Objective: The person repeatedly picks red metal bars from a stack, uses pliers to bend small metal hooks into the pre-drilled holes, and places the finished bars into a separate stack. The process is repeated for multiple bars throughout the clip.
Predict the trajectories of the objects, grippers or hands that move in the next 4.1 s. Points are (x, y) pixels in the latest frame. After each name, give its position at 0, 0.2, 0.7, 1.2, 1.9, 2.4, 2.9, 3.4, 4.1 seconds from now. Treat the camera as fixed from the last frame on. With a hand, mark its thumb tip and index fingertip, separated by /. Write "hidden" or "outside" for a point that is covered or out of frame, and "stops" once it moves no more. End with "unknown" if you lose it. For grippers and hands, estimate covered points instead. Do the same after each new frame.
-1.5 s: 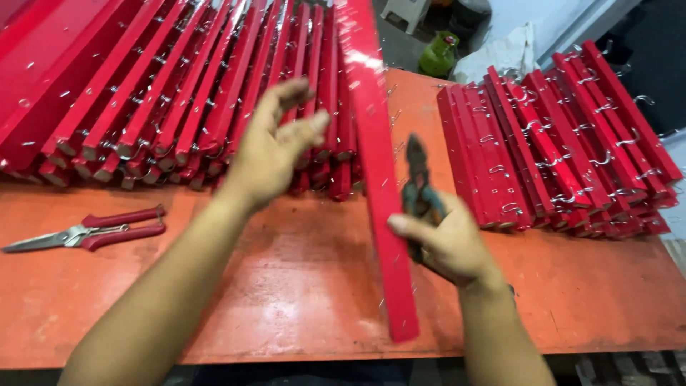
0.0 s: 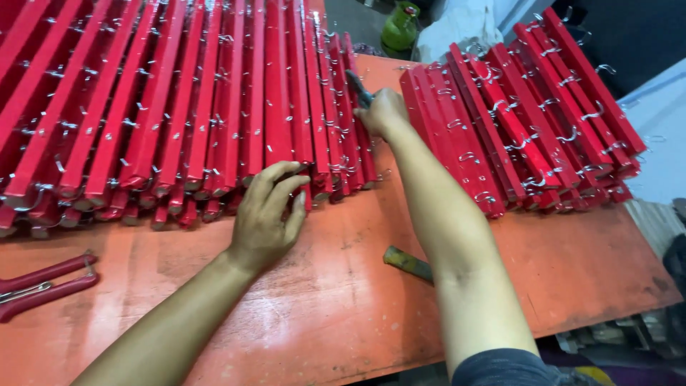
pliers with dark green handles: (361, 92) (364, 91) (456, 105) (564, 130) (635, 122) (639, 108) (639, 89) outside outside
red bar with metal hooks: (595, 80) (595, 80) (595, 80) (595, 80) (592, 76) (610, 68) (633, 55) (668, 28) (520, 91)
left hand: (302, 193)/(307, 177) (304, 193)/(308, 178) (348, 178)/(350, 164) (503, 177)/(516, 152) (515, 199)/(514, 170) (515, 200)/(515, 169) (506, 206)/(512, 170) (484, 189)/(483, 180) (449, 109)/(437, 96)
right hand: (353, 115)/(368, 112) (360, 112)/(370, 110) (456, 130)/(470, 123) (561, 154)/(578, 150) (625, 155)/(637, 146) (646, 138)/(657, 119) (684, 100)/(674, 87) outside outside

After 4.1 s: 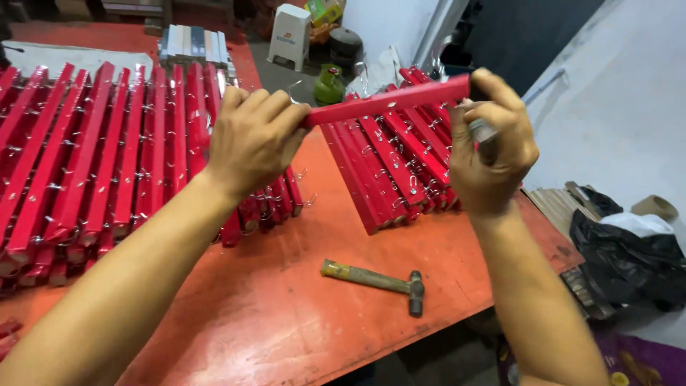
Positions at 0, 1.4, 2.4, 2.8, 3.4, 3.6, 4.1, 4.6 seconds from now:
pliers with dark green handles: (482, 131) (241, 212) (223, 239) (258, 220) (254, 222) (253, 219) (228, 249) (201, 268)
red bar with metal hooks: (370, 105) (224, 288) (214, 307) (210, 310) (214, 310) (214, 310) (200, 312) (195, 320)
left hand: (312, 122)/(301, 114) (152, 187)/(152, 170) (144, 139)/(191, 188) (165, 163)/(187, 199) (180, 175)/(190, 202) (183, 176)/(194, 201) (156, 168)/(172, 197) (94, 140)/(156, 181)
right hand: (462, 104)/(468, 116) (212, 242)/(226, 240) (195, 276)/(205, 272) (262, 229)/(260, 240) (260, 223)/(255, 236) (259, 220)/(261, 238) (223, 251)/(227, 283) (189, 290)/(195, 294)

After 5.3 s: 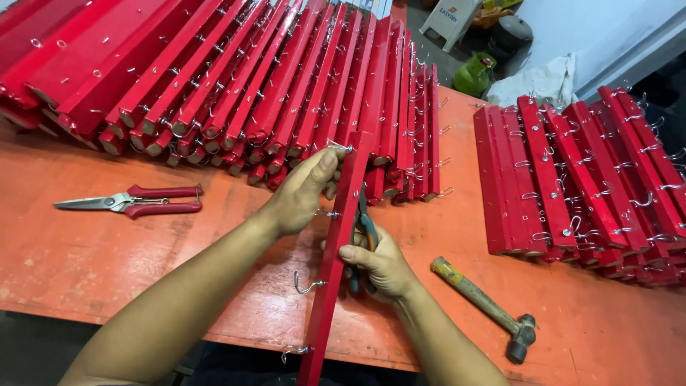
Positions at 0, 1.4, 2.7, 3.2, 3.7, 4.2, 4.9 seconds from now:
pliers with dark green handles: (362, 225) (393, 253) (359, 249) (409, 194) (396, 183) (397, 178) (414, 196)
red bar with metal hooks: (333, 263) (333, 270) (340, 250) (390, 173) (380, 166) (377, 160) (369, 155)
left hand: (331, 156)/(360, 167) (367, 194)/(368, 171) (311, 131)/(336, 135) (348, 188)/(355, 175) (313, 132)/(374, 124) (365, 157)/(405, 127) (387, 155)/(408, 125)
right hand: (336, 251)/(337, 227) (403, 259)/(389, 275) (334, 277)/(344, 269) (370, 208)/(384, 205) (349, 218)/(369, 199) (348, 214)/(368, 194) (410, 201)/(396, 220)

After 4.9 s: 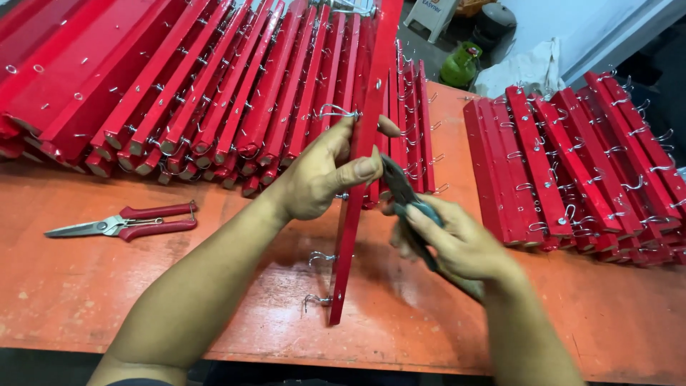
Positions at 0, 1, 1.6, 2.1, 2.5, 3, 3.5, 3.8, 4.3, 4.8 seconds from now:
pliers with dark green handles: (408, 202) (414, 218) (368, 243) (383, 230) (400, 194) (443, 193) (422, 243) (403, 233) (361, 236) (387, 246)
red bar with metal hooks: (360, 166) (362, 170) (358, 164) (358, 168) (365, 193) (385, 204) (419, 205) (374, 249) (341, 261) (312, 265)
left hand: (379, 166)/(398, 133) (385, 186)/(392, 150) (374, 172)/(386, 136) (370, 123)/(380, 120) (347, 115)/(343, 110) (332, 181)/(331, 175) (371, 366)/(374, 371) (326, 177)/(344, 183) (345, 236)/(355, 199) (322, 254)/(332, 211)
right hand: (405, 207)/(392, 226) (415, 224)/(427, 244) (377, 234)/(356, 283) (377, 239)/(367, 247) (400, 220)/(381, 189) (424, 228)/(415, 210) (441, 201)/(401, 202) (393, 228)/(382, 226) (340, 263)/(333, 241) (394, 266)/(392, 278)

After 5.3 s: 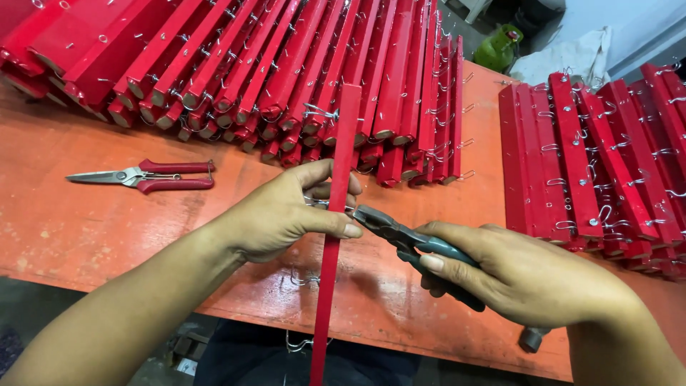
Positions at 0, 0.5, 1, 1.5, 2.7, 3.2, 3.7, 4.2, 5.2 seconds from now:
pliers with dark green handles: (407, 241) (401, 240) (354, 258) (379, 243) (366, 243) (374, 243) (357, 249) (344, 256) (406, 180)
red bar with metal hooks: (333, 236) (333, 239) (322, 240) (342, 238) (345, 249) (352, 245) (337, 249) (322, 258) (315, 263)
left hand: (357, 233)/(357, 192) (354, 240)/(353, 203) (341, 233)/(336, 200) (357, 211)/(358, 190) (349, 134)/(320, 148) (336, 103)/(355, 96) (353, 154)/(374, 118) (358, 187)/(359, 136) (348, 186)/(355, 133)
right hand: (425, 260)/(422, 278) (413, 252)/(430, 276) (368, 253)/(354, 286) (380, 252)/(356, 250) (333, 282)/(343, 266) (343, 285)/(343, 256) (324, 298)/(329, 272) (311, 313)/(322, 284) (424, 198)/(404, 204)

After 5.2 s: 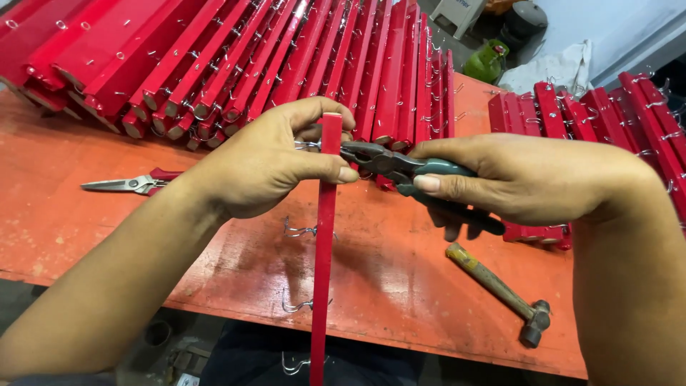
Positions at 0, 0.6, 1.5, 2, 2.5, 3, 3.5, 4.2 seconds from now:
pliers with dark green handles: (405, 172) (346, 203) (450, 225) (530, 111) (483, 98) (473, 107) (510, 113) (598, 150)
red bar with metal hooks: (324, 249) (323, 240) (423, 174) (512, 112) (476, 110) (464, 117) (469, 119) (469, 119)
left hand: (353, 178)/(357, 131) (336, 169)/(337, 129) (372, 64)/(370, 31) (380, 155)/(382, 129) (382, 151)/(382, 131) stops
right hand: (422, 186)/(404, 195) (361, 193)/(343, 240) (425, 263)/(435, 252) (498, 135)/(512, 134) (467, 129)/(479, 120) (463, 131)/(478, 127) (501, 135)/(506, 136) (568, 173)/(593, 176)

